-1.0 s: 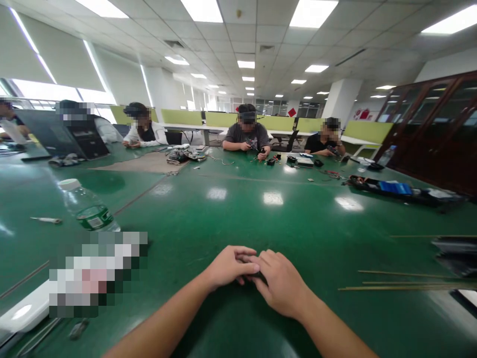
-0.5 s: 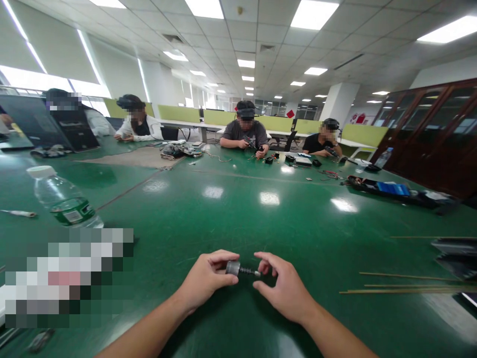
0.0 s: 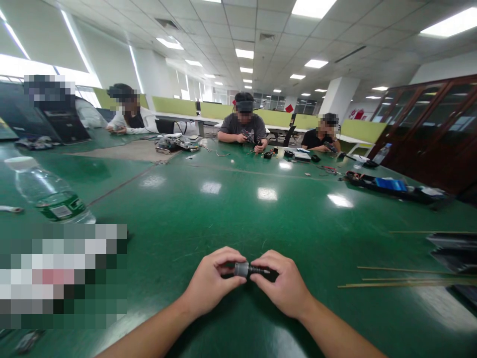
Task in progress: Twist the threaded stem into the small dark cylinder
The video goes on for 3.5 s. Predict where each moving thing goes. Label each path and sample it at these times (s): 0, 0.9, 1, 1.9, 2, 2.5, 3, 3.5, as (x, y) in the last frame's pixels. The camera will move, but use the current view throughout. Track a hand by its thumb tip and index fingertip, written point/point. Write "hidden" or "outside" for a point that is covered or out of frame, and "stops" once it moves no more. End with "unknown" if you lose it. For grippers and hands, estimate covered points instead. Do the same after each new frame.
small dark coil spring: (256, 271) (255, 267) (254, 266) (262, 267) (262, 267) (265, 265) (268, 264) (270, 265)
left hand: (245, 282)/(247, 263) (244, 276)/(245, 261) (243, 276)/(245, 260) (244, 275)/(246, 260) (244, 274)/(245, 260) stops
right hand: (254, 276)/(251, 267) (258, 272)/(256, 269) (258, 272)/(256, 269) (264, 273)/(262, 270) (264, 271)/(263, 269) (266, 271)/(263, 268) stops

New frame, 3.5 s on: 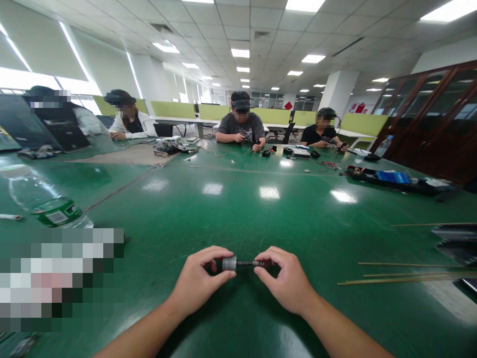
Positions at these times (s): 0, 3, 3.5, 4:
grey metal cylinder with threaded stem: (232, 264) hidden hidden (183, 266)
right hand: (260, 267)/(257, 265) (257, 281)/(245, 289) (255, 288)/(245, 292) (260, 285)/(252, 279)

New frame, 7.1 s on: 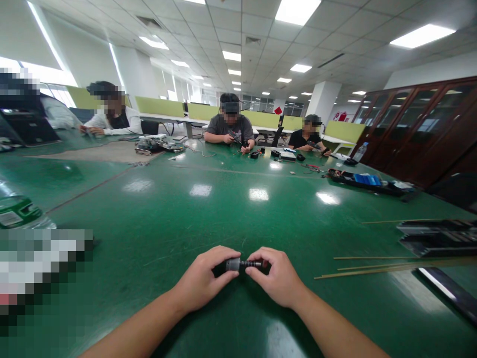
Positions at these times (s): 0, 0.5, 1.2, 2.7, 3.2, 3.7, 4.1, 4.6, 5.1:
small dark coil spring: (248, 264) (249, 263) (249, 262) (249, 261) (253, 260) (255, 260) (256, 260) (258, 259) (261, 259)
left hand: (235, 273)/(241, 257) (235, 272)/(241, 257) (234, 271)/(241, 257) (232, 269)/(237, 253) stops

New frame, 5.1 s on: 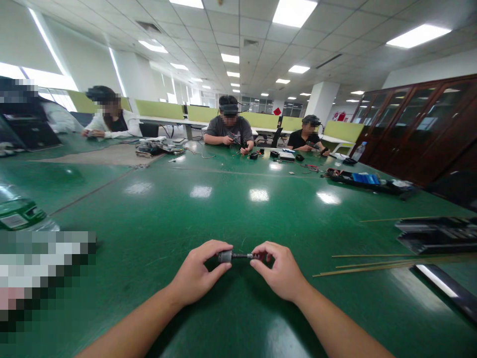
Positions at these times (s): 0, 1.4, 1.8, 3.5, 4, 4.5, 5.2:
grey metal cylinder with threaded stem: (227, 257) hidden (7, 356) (7, 356) (75, 303) (134, 257) (221, 270)
small dark coil spring: (259, 257) (253, 264) (235, 295) hidden hidden (133, 245) (234, 267)
right hand: (255, 260)/(253, 258) (252, 270)/(250, 268) (238, 297)/(230, 300) (262, 248)/(246, 268) (261, 251)/(245, 270) (259, 253)/(245, 271) (246, 287)/(242, 256)

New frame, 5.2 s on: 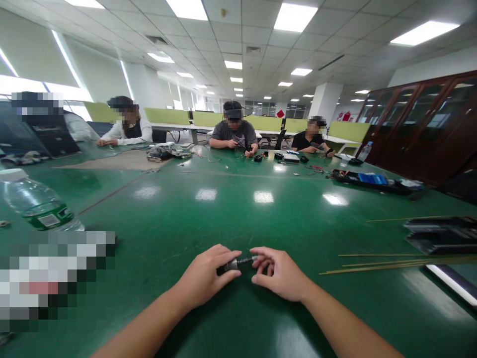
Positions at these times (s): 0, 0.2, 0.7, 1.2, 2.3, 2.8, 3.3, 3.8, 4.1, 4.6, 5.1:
grey metal cylinder with threaded stem: (232, 265) (232, 262) (237, 271) (238, 272) (236, 271) stops
small dark coil spring: (244, 262) (243, 263) (251, 271) (251, 272) (249, 270) (248, 270) (248, 270) (248, 270) stops
left hand: (238, 272)/(244, 255) (235, 272)/(240, 250) (241, 280)/(245, 264) (241, 281)/(245, 265) (240, 281)/(244, 264) (238, 280)/(242, 264) (238, 279)/(242, 263) stops
right hand: (255, 280)/(250, 253) (251, 279)/(248, 255) (251, 279)/(246, 271) (253, 276)/(248, 272) (252, 275)/(250, 273) (252, 275)/(250, 273) (253, 275)/(251, 273) stops

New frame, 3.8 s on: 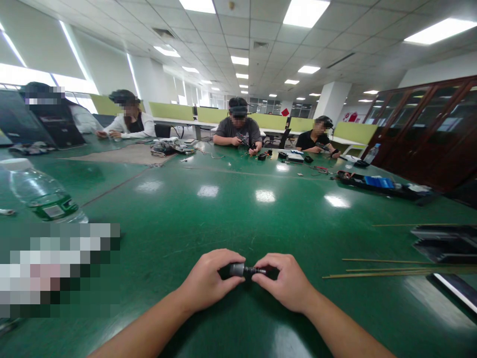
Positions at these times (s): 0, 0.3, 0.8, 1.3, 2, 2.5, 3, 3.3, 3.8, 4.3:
small dark coil spring: (252, 271) (252, 270) (254, 269) (254, 268) (256, 268) (257, 269) (258, 266) (260, 266) (263, 264) (265, 263)
right hand: (256, 276)/(256, 274) (256, 276)/(256, 273) (258, 275)/(257, 273) (258, 274)/(258, 273) (259, 274)/(258, 273) (260, 274)/(259, 271) (261, 272)/(259, 271) (262, 271)/(260, 269) stops

